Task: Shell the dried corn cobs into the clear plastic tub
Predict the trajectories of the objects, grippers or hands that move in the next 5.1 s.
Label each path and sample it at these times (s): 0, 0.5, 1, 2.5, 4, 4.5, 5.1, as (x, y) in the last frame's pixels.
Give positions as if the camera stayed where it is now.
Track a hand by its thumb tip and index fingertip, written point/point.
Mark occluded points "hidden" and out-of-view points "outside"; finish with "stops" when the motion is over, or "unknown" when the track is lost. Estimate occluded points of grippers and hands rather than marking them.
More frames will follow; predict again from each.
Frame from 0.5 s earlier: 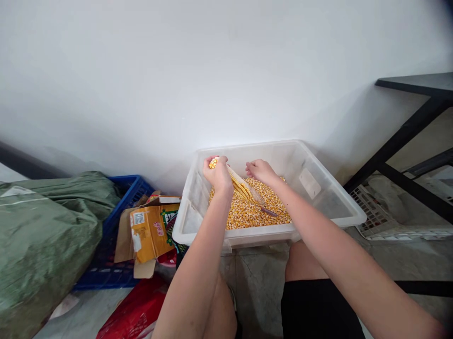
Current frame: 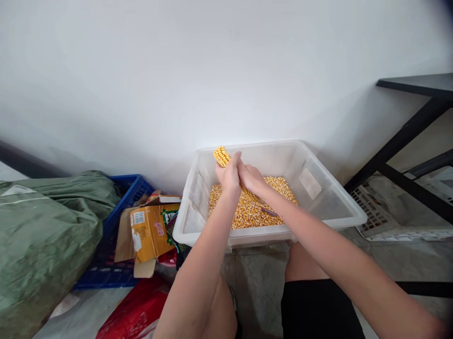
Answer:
dried yellow corn cob: (237, 176) (236, 176) (234, 175) (223, 172) (209, 172) (209, 170) (227, 167)
left hand: (238, 153)/(227, 159) (240, 157)/(231, 165) (233, 159)/(228, 164) (216, 156)/(211, 162) (199, 156)/(195, 164) (199, 155)/(195, 164) (224, 149)/(222, 155)
right hand: (235, 158)/(236, 180) (236, 158)/(237, 179) (243, 162)/(244, 175) (244, 163)/(245, 175) (234, 179)/(237, 179) (247, 170)/(243, 168) (236, 158)/(239, 180)

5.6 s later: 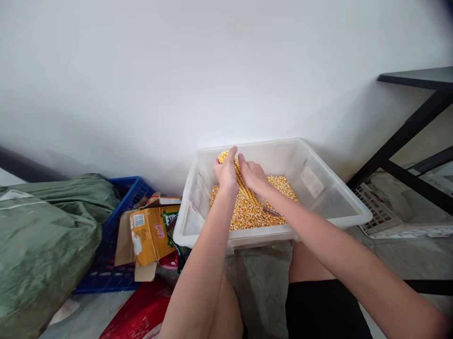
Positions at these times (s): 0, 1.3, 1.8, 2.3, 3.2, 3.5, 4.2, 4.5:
dried yellow corn cob: (239, 177) hidden (229, 166) (225, 168) (223, 159) (230, 155) (220, 157) (225, 158)
small red-handled screwdriver: (270, 212) (270, 212) (266, 211) (266, 154) (260, 185) (261, 189) (255, 189) (259, 183)
right hand: (236, 155)/(238, 176) (253, 193)/(259, 195) (273, 218)/(272, 214) (272, 152)/(269, 159) (265, 184)/(270, 197) (262, 188)/(271, 203) (255, 191)/(260, 206) (264, 182)/(268, 198)

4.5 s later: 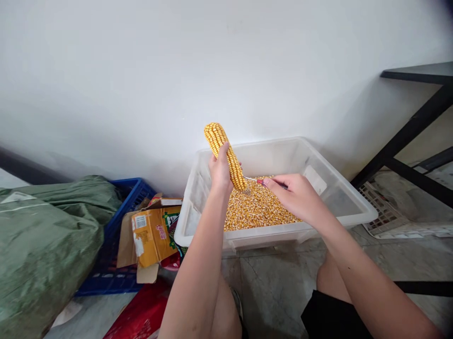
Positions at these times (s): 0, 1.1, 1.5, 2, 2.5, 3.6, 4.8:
dried yellow corn cob: (226, 157) (232, 158) (237, 156) (237, 157) hidden (255, 162) (258, 169)
small red-handled screwdriver: (262, 182) (270, 176) (268, 181) (265, 183) (276, 173) (268, 180) hidden
left hand: (229, 143)/(228, 150) (234, 144)/(233, 151) (243, 145)/(240, 153) (242, 145)/(242, 153) unknown
right hand: (266, 181)/(271, 197) (276, 174)/(283, 193) (270, 179)/(279, 198) (268, 182)/(275, 199) (278, 177)/(286, 198) (271, 185)/(260, 183) (276, 188)/(272, 197)

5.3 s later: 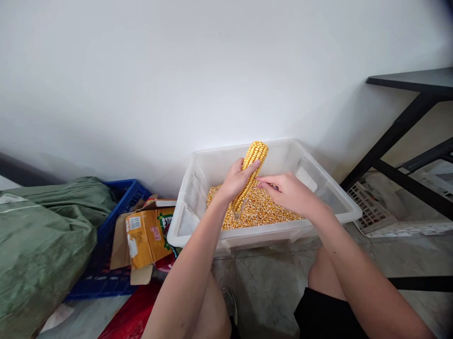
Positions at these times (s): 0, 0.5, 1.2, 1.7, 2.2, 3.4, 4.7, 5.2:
dried yellow corn cob: (248, 176) (245, 177) (251, 179) (249, 179) (245, 178) (243, 181) (228, 168) (220, 176)
small red-handled screwdriver: (263, 183) (280, 178) (272, 179) (270, 175) (279, 178) (263, 163) (276, 207) (276, 207)
left hand: (260, 160)/(254, 167) (257, 160)/(254, 167) (266, 169)/(256, 176) (262, 164)/(260, 171) (253, 158)/(252, 168) (256, 160)/(253, 172) (215, 149)/(225, 157) unknown
right hand: (265, 185)/(260, 193) (277, 181)/(266, 178) (272, 182)/(271, 192) (271, 179)/(260, 177) (278, 180)/(271, 178) (265, 168)/(264, 177) (232, 156)/(234, 176) (217, 170)/(228, 188)

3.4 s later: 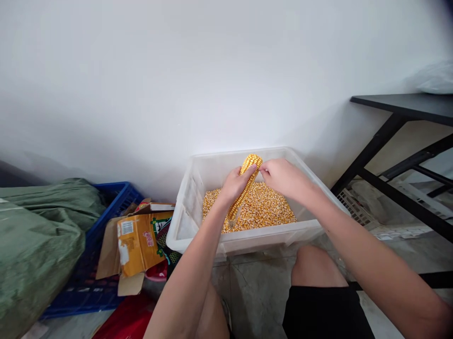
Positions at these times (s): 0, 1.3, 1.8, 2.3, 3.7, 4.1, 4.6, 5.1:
dried yellow corn cob: (243, 185) (228, 173) (220, 180) (226, 179) (234, 183) (232, 179) (228, 175) (228, 166)
small red-handled screwdriver: (263, 169) (273, 211) stops
left hand: (256, 165)/(252, 177) (217, 154)/(226, 161) unknown
right hand: (264, 173)/(263, 182) (232, 160)/(233, 180) (218, 174)/(227, 192) (231, 160)/(229, 181) (234, 169)/(236, 183) (265, 203)/(269, 202) (236, 175)/(236, 184) (234, 169)/(228, 172)

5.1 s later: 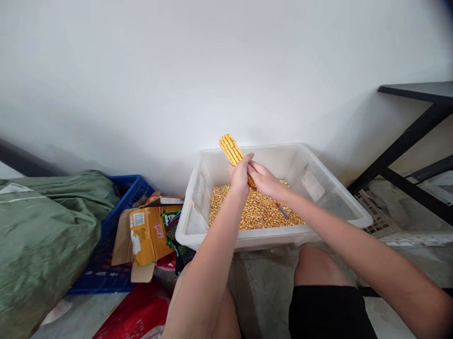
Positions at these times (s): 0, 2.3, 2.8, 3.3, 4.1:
dried yellow corn cob: (238, 161) (251, 168) (248, 168) (254, 174) (257, 179)
left hand: (252, 154)/(243, 162) (263, 155)/(259, 166) (245, 148)/(253, 163) (261, 154)/(261, 165) (258, 153)/(264, 166)
right hand: (244, 165)/(238, 168) (256, 164)/(252, 175) (257, 158)/(251, 164) (257, 161)/(252, 172) (258, 153)/(253, 166)

